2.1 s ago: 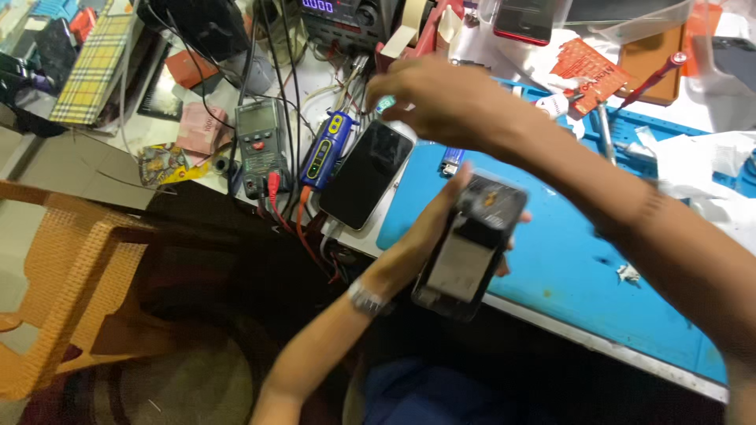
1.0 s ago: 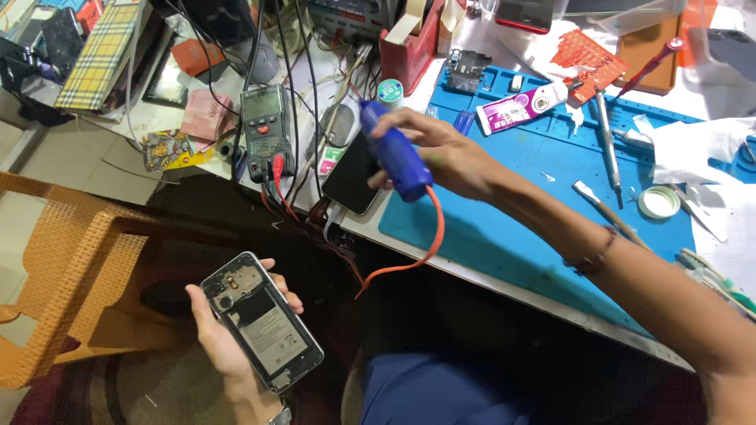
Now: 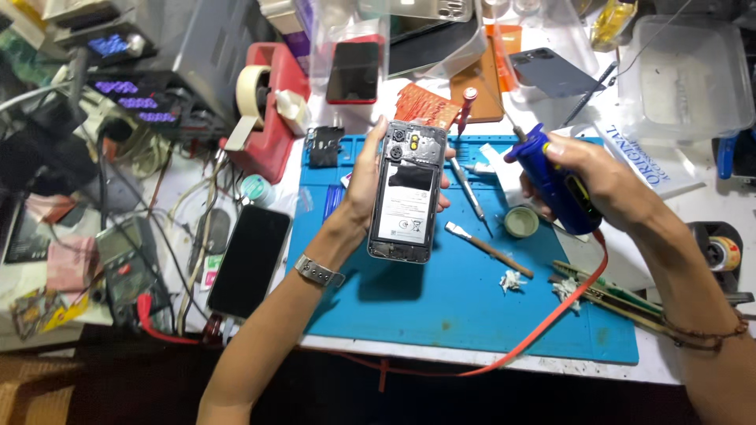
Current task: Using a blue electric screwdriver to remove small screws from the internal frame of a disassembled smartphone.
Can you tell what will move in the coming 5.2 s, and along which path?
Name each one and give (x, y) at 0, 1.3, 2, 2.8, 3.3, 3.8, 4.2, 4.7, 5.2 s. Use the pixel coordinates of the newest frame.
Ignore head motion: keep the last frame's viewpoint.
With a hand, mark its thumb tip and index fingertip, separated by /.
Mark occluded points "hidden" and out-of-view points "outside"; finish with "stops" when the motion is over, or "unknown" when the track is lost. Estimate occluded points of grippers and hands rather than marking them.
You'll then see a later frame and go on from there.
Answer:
disassembled smartphone with exposed battery: (408, 191) (413, 205) (420, 214) (399, 205) (389, 197) (391, 197) (390, 194) (390, 193) (385, 189)
blue electric screwdriver: (555, 183) (502, 204) (499, 210) (528, 197) (516, 216) (519, 213) (519, 218) (520, 212) (513, 220)
left hand: (386, 123)/(455, 161) (376, 146)/(442, 143) (393, 149)/(463, 161) (379, 133)/(447, 151) (373, 127)/(435, 142) (411, 178)/(417, 170) (406, 173)/(413, 168) (408, 172)/(413, 172) (400, 163)/(415, 135)
right hand: (549, 157)/(521, 174) (484, 223)/(490, 198) (478, 233)/(482, 194) (509, 221)/(513, 182) (502, 240)/(493, 205) (504, 237)/(497, 203) (505, 242)/(497, 212) (501, 237)/(497, 204) (498, 247)/(490, 212)

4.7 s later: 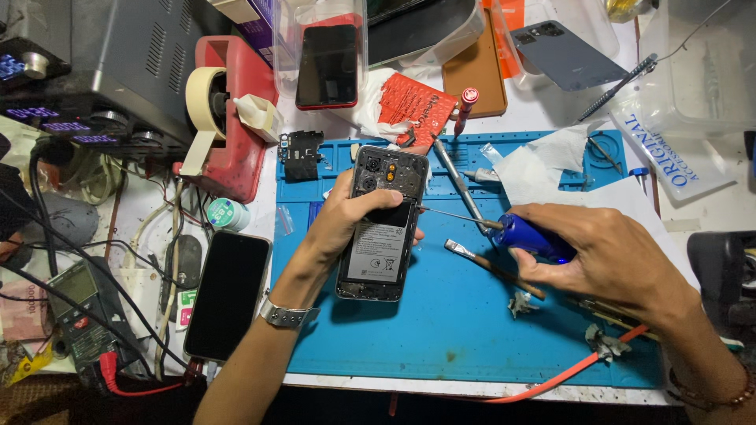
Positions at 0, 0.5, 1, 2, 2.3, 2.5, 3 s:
disassembled smartphone with exposed battery: (383, 224) (377, 220) (376, 219) (373, 213) (390, 202) (418, 217) (498, 291)
blue electric screwdriver: (537, 240) (529, 248) (526, 251) (510, 252) (520, 247) (543, 277) (602, 393)
left hand: (403, 202)/(410, 195) (394, 193)/(410, 149) (392, 193)/(391, 177) (381, 202)/(390, 170) (390, 179)/(405, 162) (416, 194)/(430, 188) (522, 291)/(520, 254)
right hand: (514, 267)/(508, 224) (511, 277)/(500, 233) (509, 278)/(495, 235) (496, 270)/(481, 228) (500, 266)/(492, 225) (519, 301)/(520, 261) (587, 414)/(593, 373)

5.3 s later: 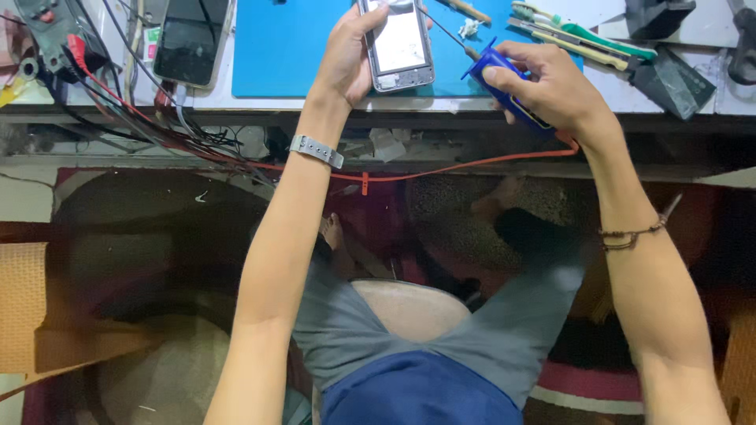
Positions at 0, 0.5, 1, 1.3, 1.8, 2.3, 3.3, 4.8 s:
disassembled smartphone with exposed battery: (397, 29) (378, 15) outside (366, 17) stops
blue electric screwdriver: (515, 91) (482, 39) outside outside stops
flat blade tool with orange and black handle: hidden hidden hidden hidden hidden (340, 187) (280, 223) outside
left hand: (387, 13)/outside (374, 4)/outside outside (361, 182)/(363, 187) (296, 219)/(287, 215) (334, 186)/(331, 174) (278, 226)/(267, 230) outside

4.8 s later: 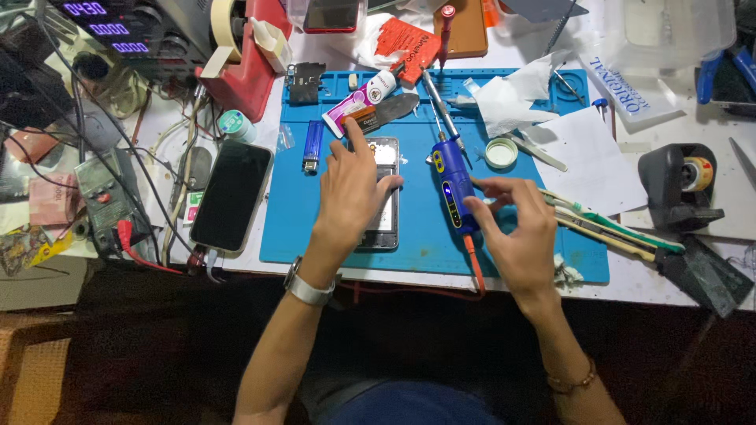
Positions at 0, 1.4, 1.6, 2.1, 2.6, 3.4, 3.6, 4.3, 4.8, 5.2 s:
disassembled smartphone with exposed battery: (380, 195) (394, 124) (392, 130) (390, 137) (401, 150) stops
blue electric screwdriver: (455, 187) (494, 146) (496, 151) (479, 173) (492, 157) (481, 171) (480, 171) (475, 178) (474, 177) (471, 186)
left hand: (401, 186)/(349, 129) (364, 65)/(421, 85) (364, 72)/(418, 93) (366, 79)/(418, 98) (377, 86)/(420, 74) (381, 83)/(418, 63) (380, 82)/(417, 63) (377, 81)/(415, 62) (377, 80)/(416, 62) (373, 74)/(415, 60)
right hand: (468, 202)/(482, 190) (471, 138)/(475, 154) (471, 149)/(469, 139) (454, 182)/(457, 144) (461, 162)/(472, 136) (453, 177)/(460, 146) (453, 177)/(458, 146) (447, 183)/(450, 153) (447, 183)/(448, 154) (444, 191)/(444, 156)

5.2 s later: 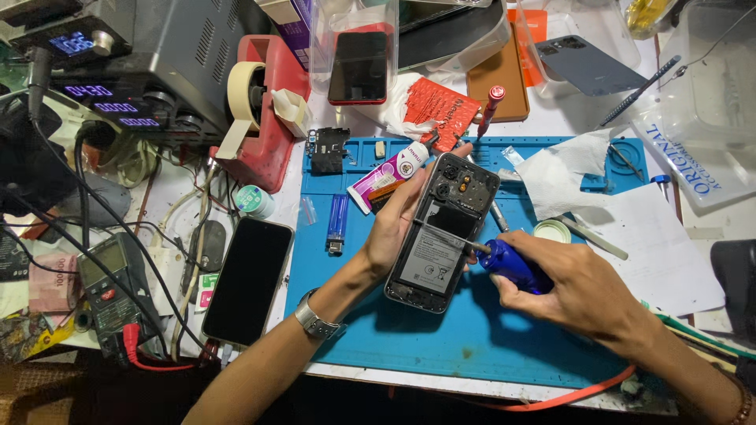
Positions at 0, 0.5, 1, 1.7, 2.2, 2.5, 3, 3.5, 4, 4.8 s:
disassembled smartphone with exposed battery: (442, 234) (441, 236) (450, 229) (425, 225) stops
blue electric screwdriver: (517, 267) (524, 259) (517, 268) (508, 284) (510, 281) (512, 281) (511, 289) stops
left hand: (423, 175)/(468, 151) (420, 173)/(474, 154) (421, 174)/(477, 157) (416, 173)/(454, 147) (415, 176)/(449, 145) (414, 175)/(447, 144) (410, 173)/(443, 141) stops
right hand: (498, 292)/(495, 247) (504, 285)/(503, 240) (497, 293)/(494, 245) (489, 311)/(479, 260) (491, 310)/(482, 259) (492, 312)/(484, 262) (492, 317)/(483, 270) (492, 317)/(485, 266) stops

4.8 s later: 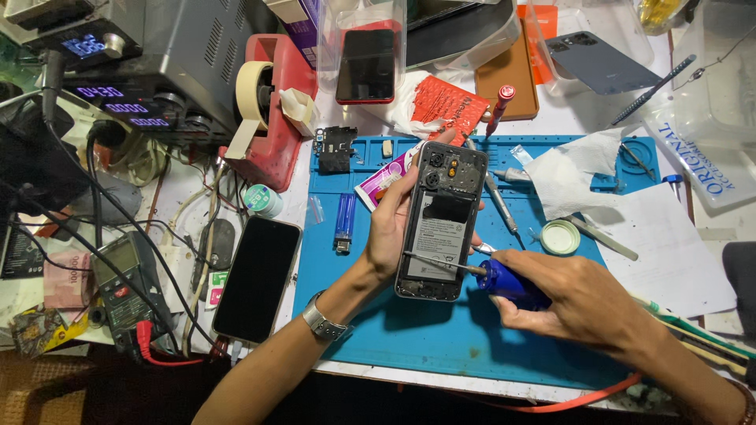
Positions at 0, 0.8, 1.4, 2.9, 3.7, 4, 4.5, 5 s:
disassembled smartphone with exposed battery: (441, 222) (440, 224) (434, 231) (570, 317) stops
blue electric screwdriver: (519, 287) (519, 290) (511, 282) (553, 296) (549, 305) (550, 303) (557, 310) (579, 308)
left hand: (416, 171)/(450, 137) (413, 172)/(446, 136) (411, 169)/(446, 131) (480, 241)/(488, 165) (450, 252)/(410, 268) (452, 258)/(406, 273) (447, 275)/(394, 284) (461, 266)/(474, 237)
right hand: (498, 315)/(490, 262) (499, 319)/(491, 266) (492, 311)/(485, 260) (536, 270)/(478, 268) (523, 321)/(481, 306) (533, 328)/(486, 302) (539, 340)/(497, 313) (543, 325)/(507, 316)

